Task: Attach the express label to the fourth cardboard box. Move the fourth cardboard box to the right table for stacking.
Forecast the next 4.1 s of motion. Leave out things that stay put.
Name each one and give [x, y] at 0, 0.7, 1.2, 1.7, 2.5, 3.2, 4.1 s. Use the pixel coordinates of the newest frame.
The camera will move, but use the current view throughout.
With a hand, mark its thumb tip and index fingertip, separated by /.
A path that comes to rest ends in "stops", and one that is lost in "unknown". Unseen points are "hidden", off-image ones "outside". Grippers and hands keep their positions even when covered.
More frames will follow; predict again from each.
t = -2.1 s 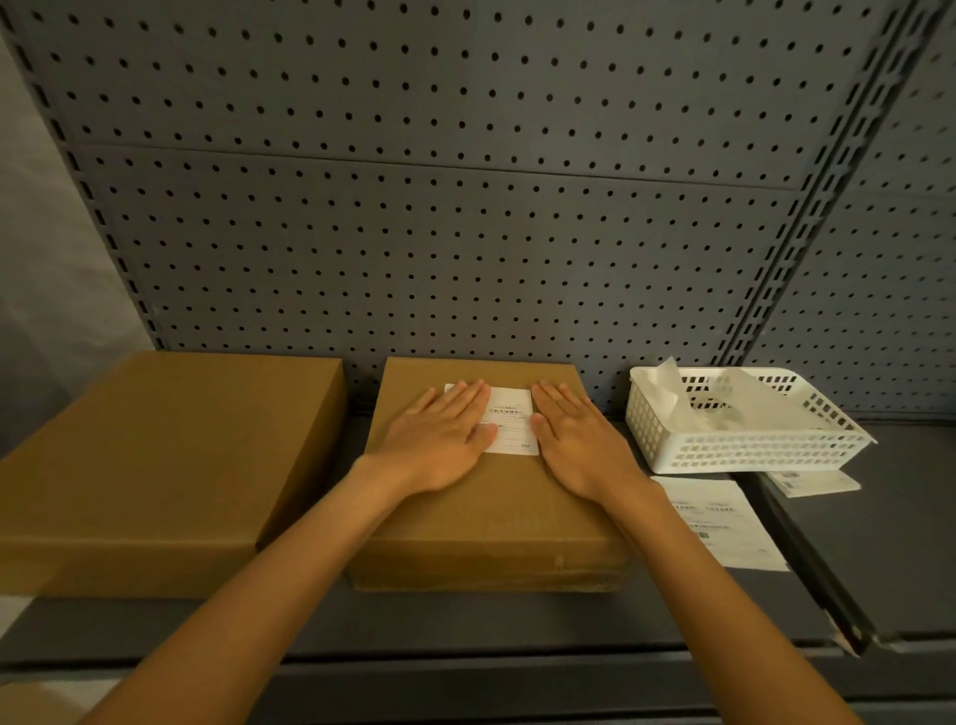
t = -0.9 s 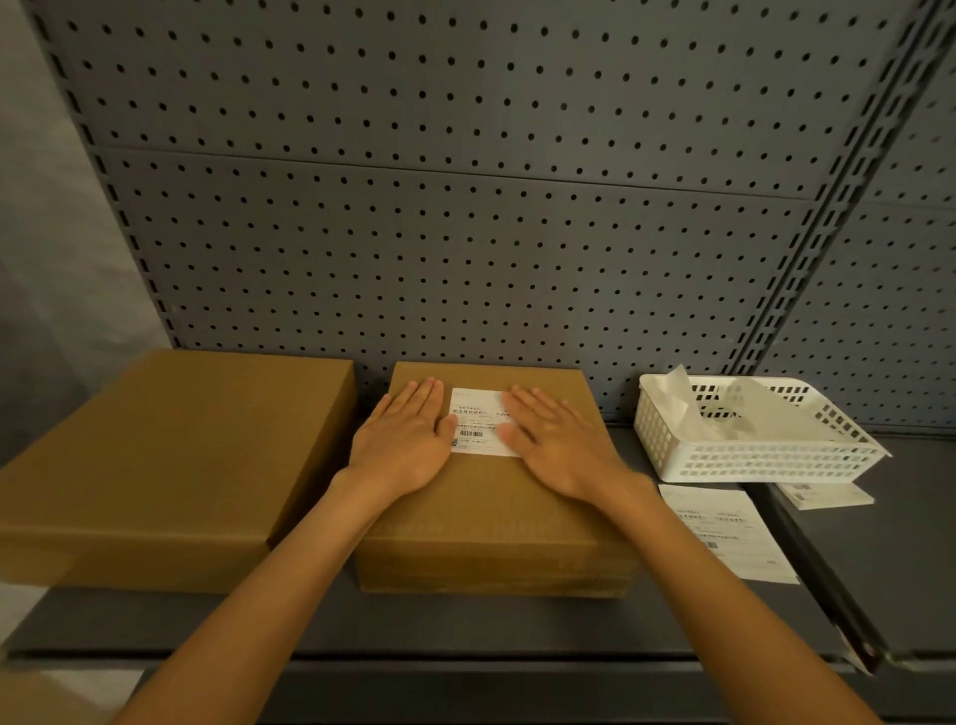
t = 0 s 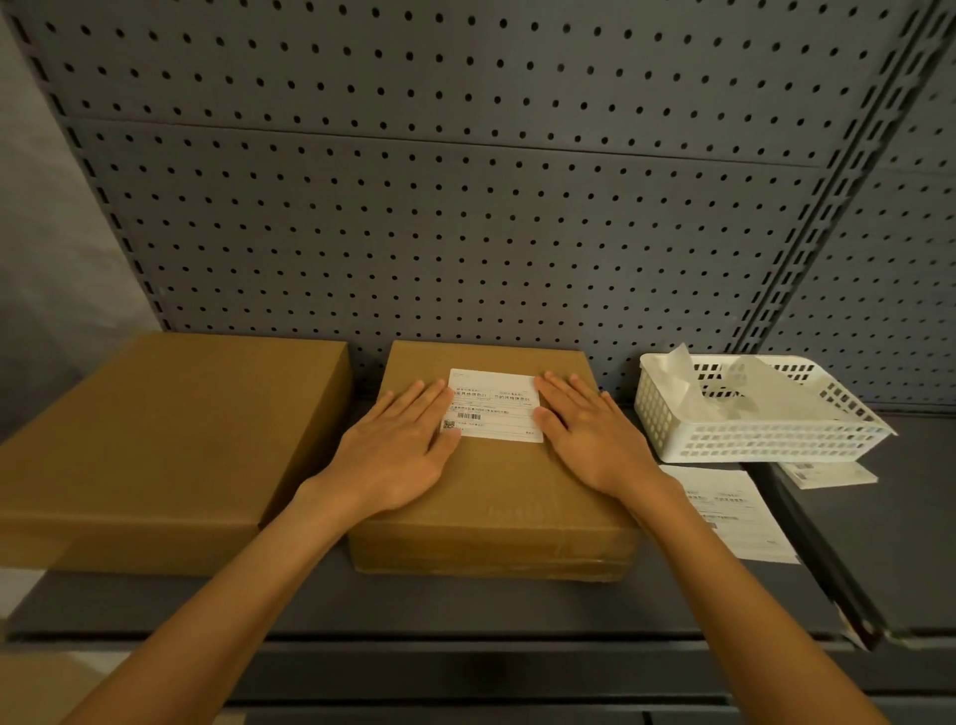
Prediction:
taped brown cardboard box: [491, 460] [491, 460] [491, 460] [486, 469] [660, 389] hidden hidden
left hand: [459, 425]/[453, 376] [435, 466]/[446, 404] [443, 457]/[444, 399] [414, 445]/[398, 444] [544, 422]/[513, 356] unknown
right hand: [536, 407]/[535, 372] [449, 419]/[452, 376] [527, 422]/[544, 371] [580, 475]/[580, 480] [801, 525]/[815, 458] unknown

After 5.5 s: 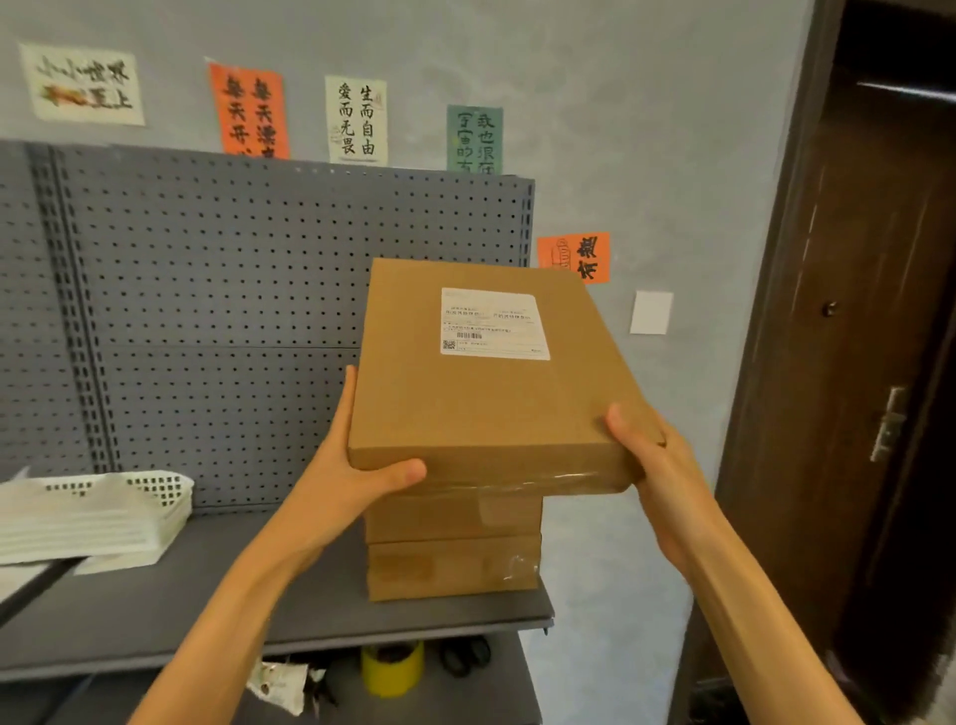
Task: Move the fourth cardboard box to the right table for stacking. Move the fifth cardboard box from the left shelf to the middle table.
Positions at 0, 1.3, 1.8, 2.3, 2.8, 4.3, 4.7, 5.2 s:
taped brown cardboard box: [496, 381] [456, 381] [450, 374] [458, 360] stops
left hand: [426, 474]/[356, 356] [417, 364]/[389, 350] [400, 366]/[363, 325] [162, 613]/[144, 554] outside outside outside outside
right hand: [612, 411]/[605, 389] [513, 356]/[529, 350] [501, 350]/[531, 302] [379, 537]/[374, 480] outside outside outside outside

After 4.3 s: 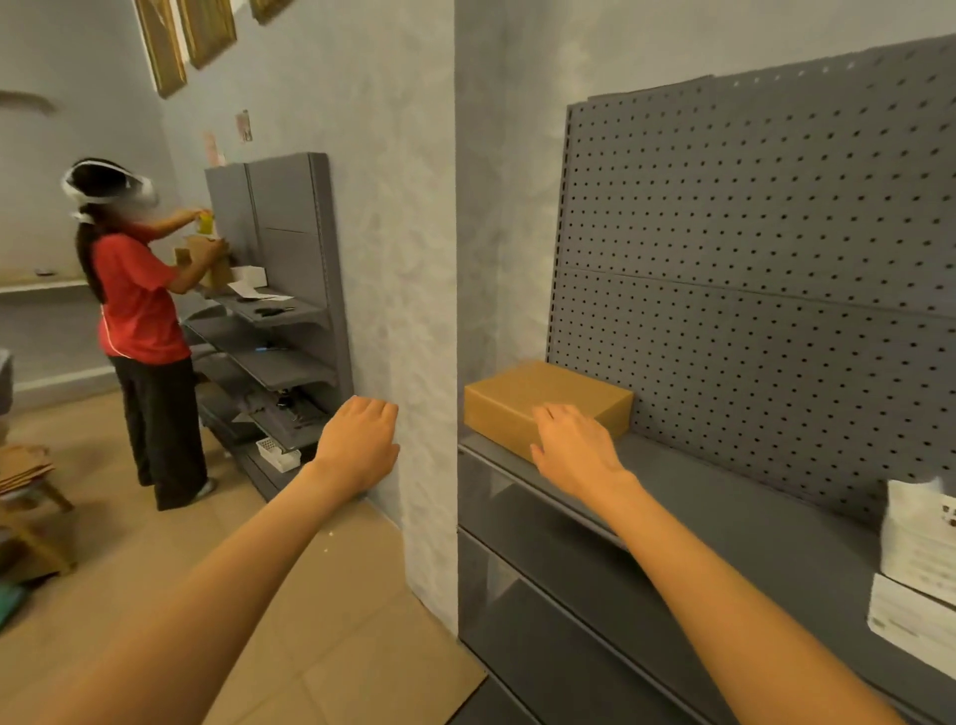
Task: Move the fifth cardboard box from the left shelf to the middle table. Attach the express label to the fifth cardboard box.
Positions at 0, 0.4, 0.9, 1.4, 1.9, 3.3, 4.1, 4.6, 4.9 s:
brown cardboard box: [547, 410] [547, 410] [547, 410] [537, 411] [538, 409] [683, 464] [673, 452] stops
white printed express label: [914, 622] [914, 622] [914, 622] [914, 622] [914, 622] [914, 622] [914, 622] [914, 622] [932, 636]
left hand: [399, 437]/[392, 411] [408, 392]/[407, 370] [453, 391]/[455, 374] [496, 370]/[491, 377] [506, 370]/[509, 387] [641, 429]/[635, 443] [759, 462]/[778, 446] [796, 477]/[811, 479] [796, 476]/[812, 476]
right hand: [535, 436]/[535, 410] [510, 408]/[525, 390] [544, 420]/[582, 403] [573, 399]/[610, 422] [572, 401]/[588, 427] [751, 473]/[761, 496] [815, 519]/[839, 529] outside outside

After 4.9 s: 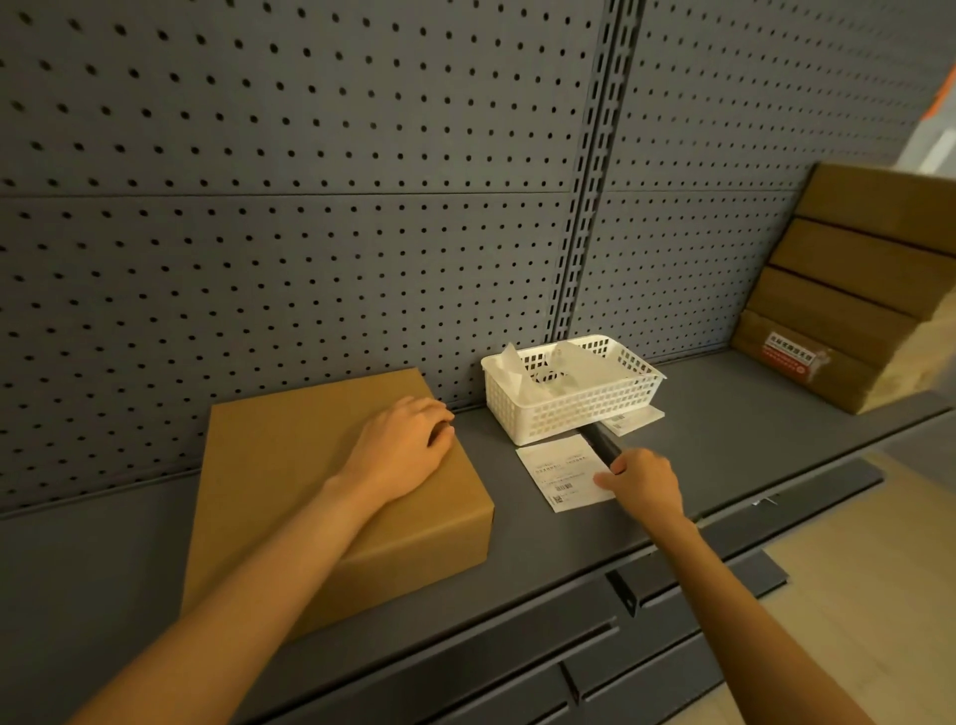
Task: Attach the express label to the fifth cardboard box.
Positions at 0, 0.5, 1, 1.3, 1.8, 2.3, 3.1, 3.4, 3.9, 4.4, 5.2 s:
white printed express label: [568, 472] [568, 455] [537, 385] [520, 364] [515, 364] [508, 368] [510, 368] [510, 369] [498, 385] [445, 394] [493, 400]
right hand: [596, 477]/[614, 486] [605, 462]/[615, 478] [575, 400]/[570, 418] [555, 386]/[546, 399] [547, 386]/[535, 396] [541, 387]/[531, 399] [542, 389]/[532, 399] [542, 392]/[532, 401] [530, 403]/[541, 396] [461, 419]/[457, 414] [527, 404]/[519, 412]

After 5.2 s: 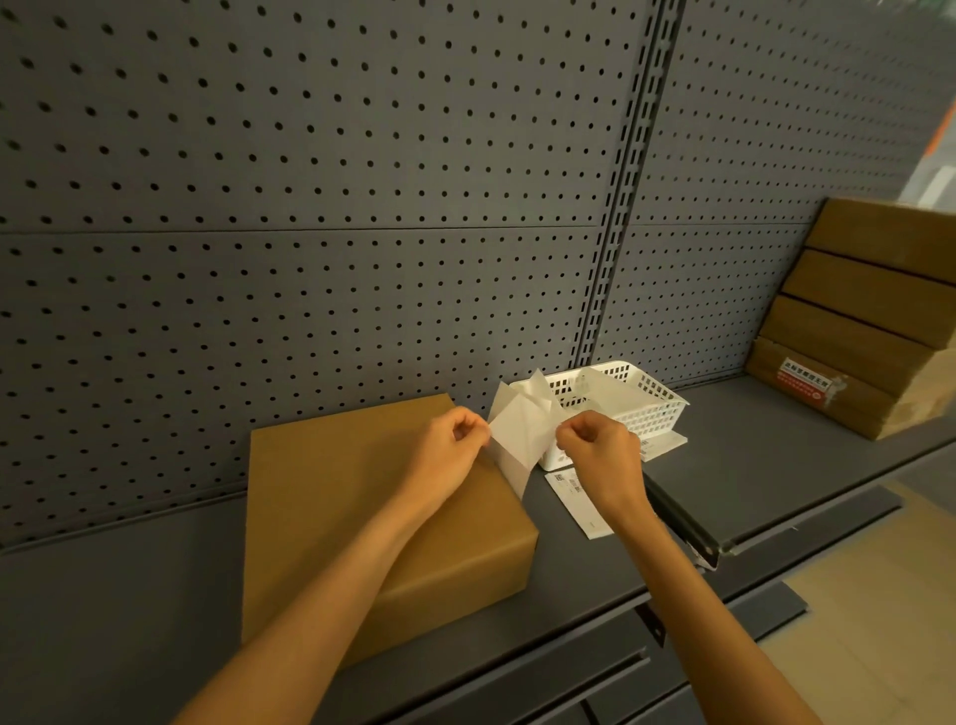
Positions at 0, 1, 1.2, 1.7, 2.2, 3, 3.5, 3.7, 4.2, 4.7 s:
white printed express label: [530, 426] [607, 455] [612, 448] [637, 419] [696, 394] [705, 389] [630, 356] [608, 349] [557, 336] [510, 365]
translucent label backing paper: [511, 442] [506, 444] [504, 442] [483, 409] [617, 349] [596, 383] [590, 413] [590, 417] [569, 472] [569, 472]
left hand: [485, 427]/[492, 436] [449, 413]/[453, 420] [441, 411]/[443, 419] [450, 416]/[451, 420] [583, 330]/[589, 339] [579, 384]/[570, 387] [574, 374]/[579, 375] [560, 367]/[567, 371] [542, 337]/[537, 351] [474, 370]/[478, 379]
right hand: [564, 431]/[557, 438] [667, 461]/[654, 470] [675, 454]/[664, 463] [690, 427]/[682, 441] [723, 397]/[714, 408] [724, 383]/[721, 395] [648, 342]/[639, 337] [637, 344]/[627, 339] [547, 365]/[533, 358] [549, 385]/[537, 375]

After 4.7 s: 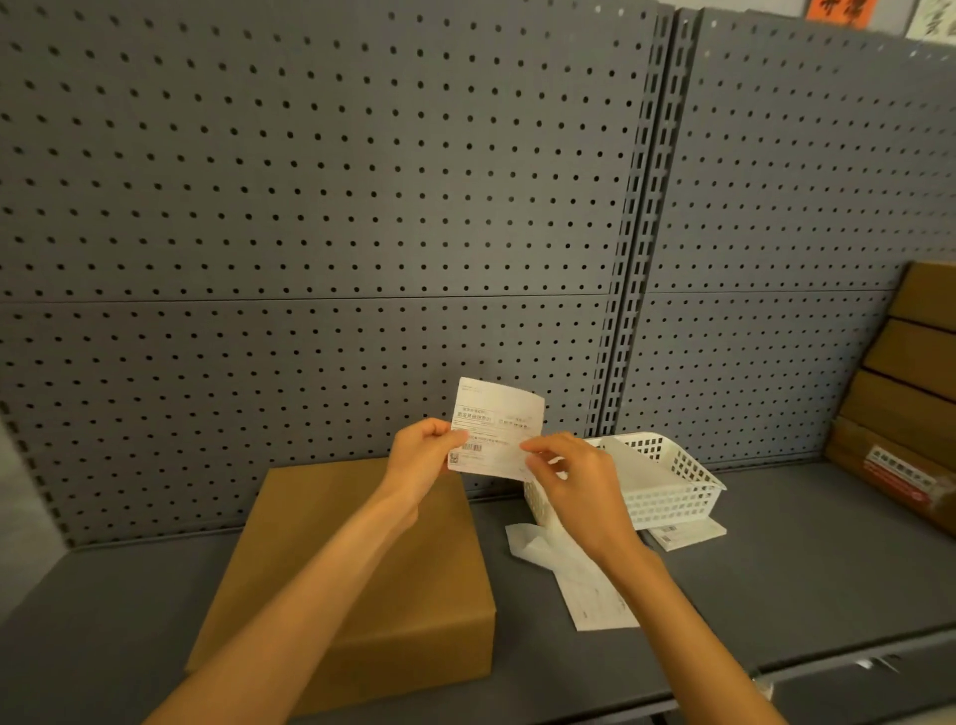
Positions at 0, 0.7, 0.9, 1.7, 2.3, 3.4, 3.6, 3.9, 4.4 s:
white printed express label: [496, 429] [490, 458] [488, 458] [486, 458] [419, 452] [360, 506] stops
translucent label backing paper: [541, 547] [537, 547] [548, 544] [609, 463] stops
left hand: [461, 432]/[467, 440] [459, 461]/[463, 467] [459, 460]/[462, 466] [458, 461]/[462, 466] [388, 464]/[396, 467] [323, 542]/[324, 518] [323, 541]/[322, 519] [324, 538]/[300, 507] [321, 497]/[305, 491]
right hand: [531, 454]/[521, 442] [564, 543]/[572, 531] [578, 518]/[576, 520] [633, 450]/[629, 429] [450, 454]/[458, 474] [392, 504]/[399, 521] [392, 502]/[399, 520] stops

